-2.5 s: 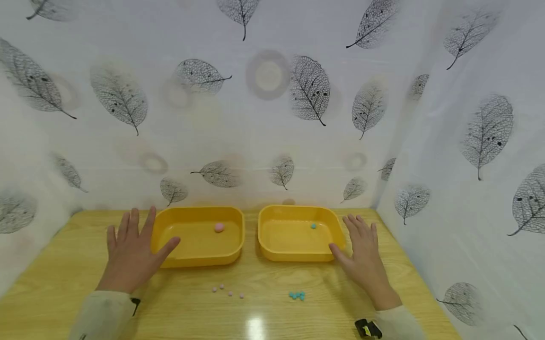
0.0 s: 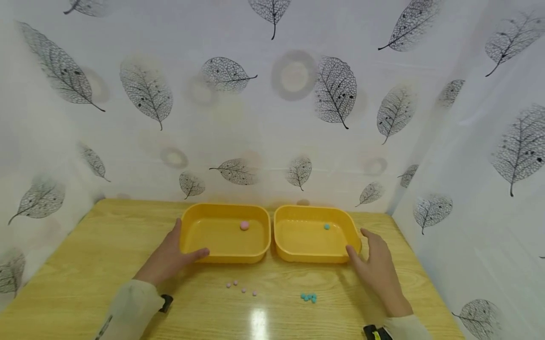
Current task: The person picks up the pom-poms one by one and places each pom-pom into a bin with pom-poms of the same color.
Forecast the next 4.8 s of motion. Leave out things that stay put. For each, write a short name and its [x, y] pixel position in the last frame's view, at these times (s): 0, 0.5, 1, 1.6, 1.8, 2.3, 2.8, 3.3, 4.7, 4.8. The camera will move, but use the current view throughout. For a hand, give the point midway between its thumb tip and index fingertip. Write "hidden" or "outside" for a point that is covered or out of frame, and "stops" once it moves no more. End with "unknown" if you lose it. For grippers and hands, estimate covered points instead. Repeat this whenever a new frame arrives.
right hand: [352, 239] [296, 265] [257, 294] [251, 297] [252, 297] [253, 294] [253, 283] [261, 244] [257, 232] [258, 229]

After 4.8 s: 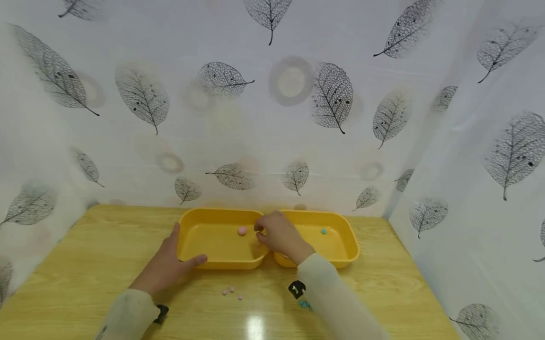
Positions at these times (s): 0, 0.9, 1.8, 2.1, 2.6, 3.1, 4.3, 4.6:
right hand: [255, 234] [260, 260] [240, 302] stops

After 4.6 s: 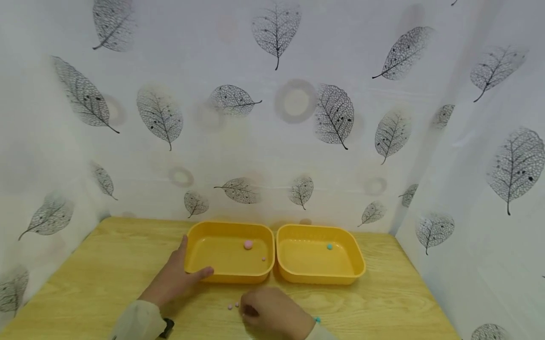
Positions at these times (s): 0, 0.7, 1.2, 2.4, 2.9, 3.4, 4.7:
small pink pom-pom: [248, 304] [254, 280] [257, 274] [265, 265] [267, 258] hidden hidden
right hand: [242, 317] [253, 283] [257, 277] [264, 267] [265, 260] [266, 246] [265, 253]

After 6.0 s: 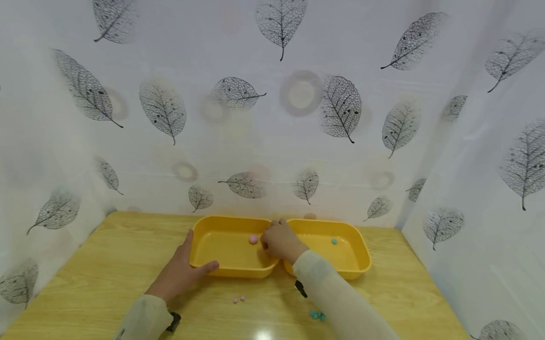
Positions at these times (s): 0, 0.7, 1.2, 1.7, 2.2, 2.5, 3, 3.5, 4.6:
right hand: [266, 251] [269, 256] [246, 294] [240, 303] [245, 308] [245, 308] [245, 307] [249, 294] [264, 268]

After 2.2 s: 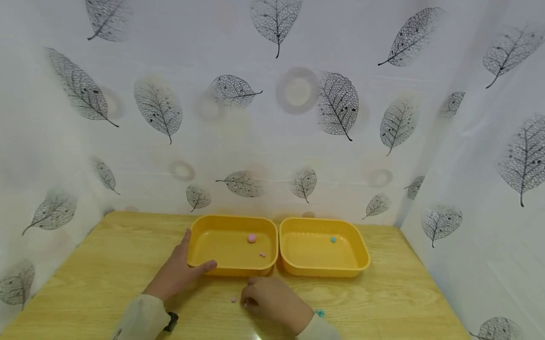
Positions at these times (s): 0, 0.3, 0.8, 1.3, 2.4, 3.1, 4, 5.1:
right hand: [242, 308] [243, 307] [242, 306] [246, 293] [262, 267] [266, 264] [267, 263] [267, 243]

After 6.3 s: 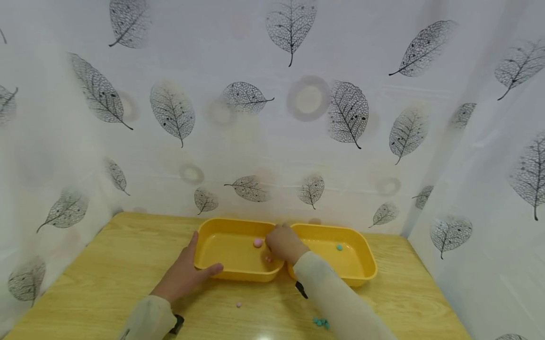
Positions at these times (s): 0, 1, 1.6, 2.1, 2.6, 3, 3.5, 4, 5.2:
right hand: [271, 256] [280, 267] [266, 283] [247, 306] [240, 323] [245, 316] [248, 320] [255, 293] [272, 273]

